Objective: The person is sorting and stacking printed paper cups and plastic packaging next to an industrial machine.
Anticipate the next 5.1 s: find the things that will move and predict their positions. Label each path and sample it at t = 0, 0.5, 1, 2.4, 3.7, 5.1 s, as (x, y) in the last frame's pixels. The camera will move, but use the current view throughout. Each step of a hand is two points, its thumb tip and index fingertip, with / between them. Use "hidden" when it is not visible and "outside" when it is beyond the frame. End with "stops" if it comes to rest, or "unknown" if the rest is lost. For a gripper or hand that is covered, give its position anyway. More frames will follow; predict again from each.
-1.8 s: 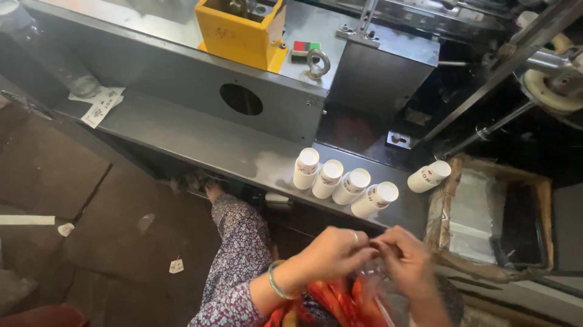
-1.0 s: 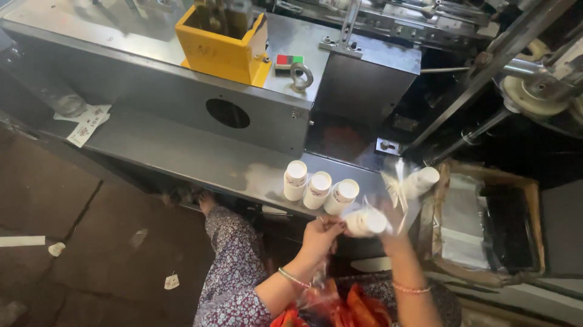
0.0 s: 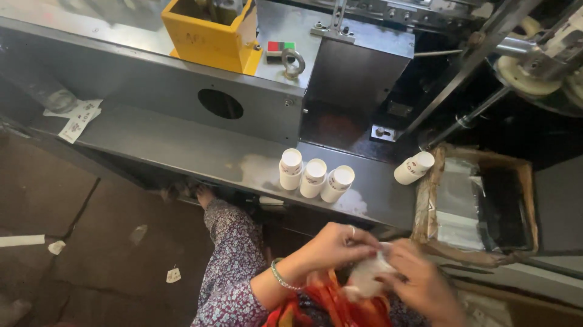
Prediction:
stack of printed paper cups: (337, 183) (337, 183) (337, 183) (337, 183) (353, 274) hidden
long stack of printed paper cups: (565, 41) hidden hidden hidden hidden outside
clear plastic bag: hidden (340, 253) (370, 246) (373, 270) (354, 257) hidden
left hand: (372, 253)/(377, 246) (347, 201)/(361, 210) (308, 190)/(322, 188) (365, 253)/(356, 248) (342, 204)/(347, 201) (377, 199)/(376, 197)
right hand: (379, 280)/(385, 262) (375, 260)/(371, 242) (377, 260)/(385, 263) (364, 237)/(363, 238) (358, 222)/(357, 218) outside

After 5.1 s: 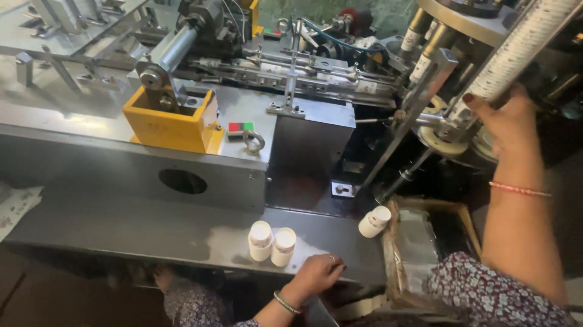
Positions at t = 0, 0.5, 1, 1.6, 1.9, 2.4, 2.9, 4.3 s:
long stack of printed paper cups: (515, 53) (512, 83) (508, 117) (346, 284) (335, 296) (358, 262) (343, 261) (351, 258)
left hand: (343, 268)/(341, 266) (347, 269)/(345, 268) (336, 257)/(329, 263) (284, 284)/(277, 254) (250, 295)/(258, 290) outside/(310, 302) (322, 296)/(315, 265) (327, 298)/(323, 270)

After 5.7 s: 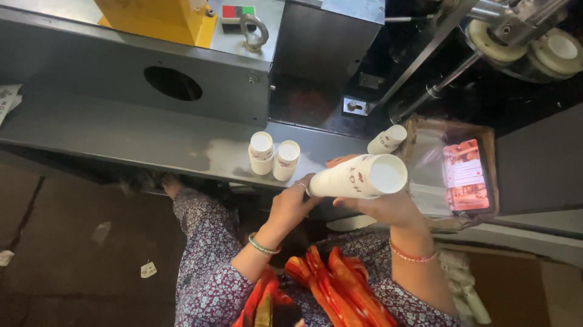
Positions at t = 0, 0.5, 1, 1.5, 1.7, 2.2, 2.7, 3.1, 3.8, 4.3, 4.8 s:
short stack of printed paper cups: (386, 141) (386, 141) (386, 141) (386, 141) (386, 141) (386, 141) (386, 141) (386, 141) (386, 141) (379, 153) (373, 163)
long stack of printed paper cups: (355, 177) (359, 168) (361, 168) (361, 159) (360, 155) (362, 154) (391, 171) (329, 175) (324, 173) (382, 149) (400, 150)
left hand: (322, 198)/(317, 175) (326, 199)/(320, 181) (311, 196)/(303, 180) (306, 195)/(304, 198) (306, 189)/(305, 198) (313, 189)/(314, 197) (320, 177)/(326, 193) (293, 198)/(294, 203) (308, 188)/(310, 198) (317, 183)/(323, 202) (313, 193)/(311, 193)
right hand: (334, 203)/(335, 170) (331, 194)/(340, 165) (329, 195)/(332, 168) (323, 189)/(318, 163) (320, 186)/(316, 161) (319, 185)/(316, 162) (350, 188)/(349, 160) (315, 197)/(312, 182) (318, 197)/(313, 159) (357, 164)/(361, 132) (385, 167)/(394, 146)

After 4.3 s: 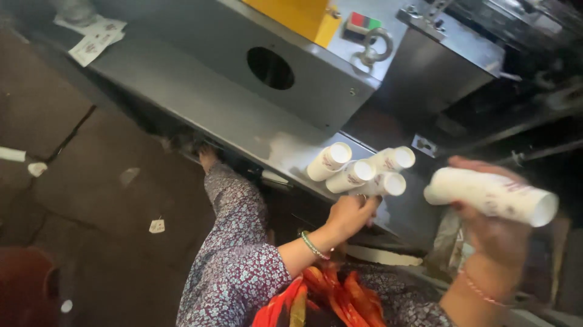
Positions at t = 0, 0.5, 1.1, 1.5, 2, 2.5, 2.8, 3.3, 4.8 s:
short stack of printed paper cups: (448, 193) (436, 200) (380, 191) (379, 188) (361, 190) (369, 181) stops
long stack of printed paper cups: (490, 195) (469, 197) hidden hidden hidden hidden hidden hidden hidden
small stack of printed paper cups: hidden hidden hidden hidden (400, 187) (410, 173) stops
clear plastic bag: hidden hidden hidden hidden hidden hidden (338, 244) (368, 238) (398, 231)
left hand: (379, 198)/(373, 218) (364, 205)/(360, 205) (350, 200)/(346, 199) (363, 198)/(353, 207) (365, 202)/(359, 213) (361, 207)/(353, 211) (362, 184)/(362, 190) (355, 195)/(359, 203) (369, 222)/(386, 212)
right hand: (454, 200)/(469, 170) (447, 207)/(463, 191) (380, 207)/(382, 181) (390, 208)/(394, 175) (392, 199)/(399, 173) (422, 191)/(435, 182) (336, 238)/(337, 224) (383, 241)/(391, 254) (374, 225)/(370, 219)

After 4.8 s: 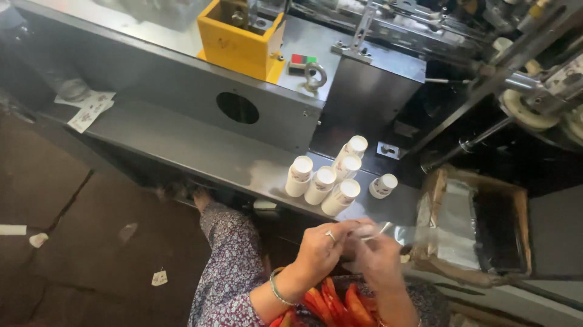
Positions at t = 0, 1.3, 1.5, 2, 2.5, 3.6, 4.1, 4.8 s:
short stack of printed paper cups: (341, 197) (341, 217) (344, 250) (356, 284) outside hidden hidden hidden
stack of printed paper cups: (346, 168) (346, 168) (346, 168) (346, 168) (346, 168) (346, 168) (345, 175) (338, 200)
clear plastic bag: (373, 238) (356, 201) (344, 256) (362, 274) outside hidden hidden hidden
clear plastic bag: hidden hidden hidden hidden hidden (389, 269) (347, 268) (358, 264)
left hand: (346, 236)/(357, 223) (322, 217)/(323, 220) (329, 220)/(329, 216) (368, 275)/(369, 251) (351, 229)/(353, 229) (374, 237)/(376, 243) (349, 246)/(338, 248) (349, 252)/(359, 239)
right hand: (353, 238)/(349, 234) (356, 213)/(350, 203) (355, 210)/(352, 206) (395, 227)/(400, 229) (487, 292)/(487, 292) (401, 261)/(396, 258) (349, 185)/(356, 175) (351, 256)/(346, 242)

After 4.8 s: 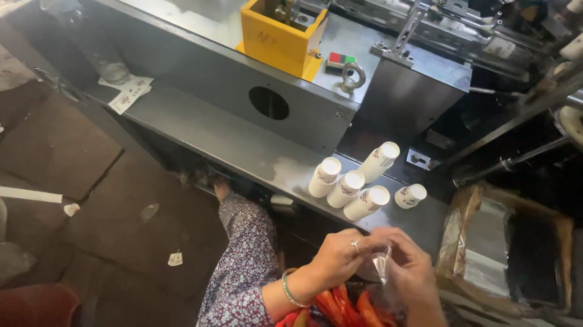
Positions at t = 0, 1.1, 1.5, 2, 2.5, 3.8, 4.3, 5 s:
stack of printed paper cups: (379, 162) (379, 162) (379, 162) (379, 162) (379, 162) (379, 162) (379, 162) (377, 181)
stack of printed paper cups: (366, 203) (375, 200) (353, 253) (381, 274) (457, 314) hidden hidden hidden
clear plastic bag: (381, 271) (397, 220) (353, 256) (385, 266) (456, 314) hidden hidden hidden
clear plastic bag: hidden hidden hidden hidden hidden (409, 283) (367, 260) (348, 261)
left hand: (371, 257)/(384, 245) (363, 203)/(366, 204) (343, 229)/(344, 228) (378, 253)/(385, 252) (386, 259)/(387, 255) (401, 248)/(407, 251) (350, 221)/(362, 234) (349, 248)/(346, 247)
right hand: (374, 261)/(370, 246) (390, 187)/(388, 188) (367, 223)/(367, 215) (412, 232)/(409, 227) (466, 318)/(477, 316) (423, 289)/(421, 290) (383, 273)/(382, 277) (380, 182)/(391, 170)

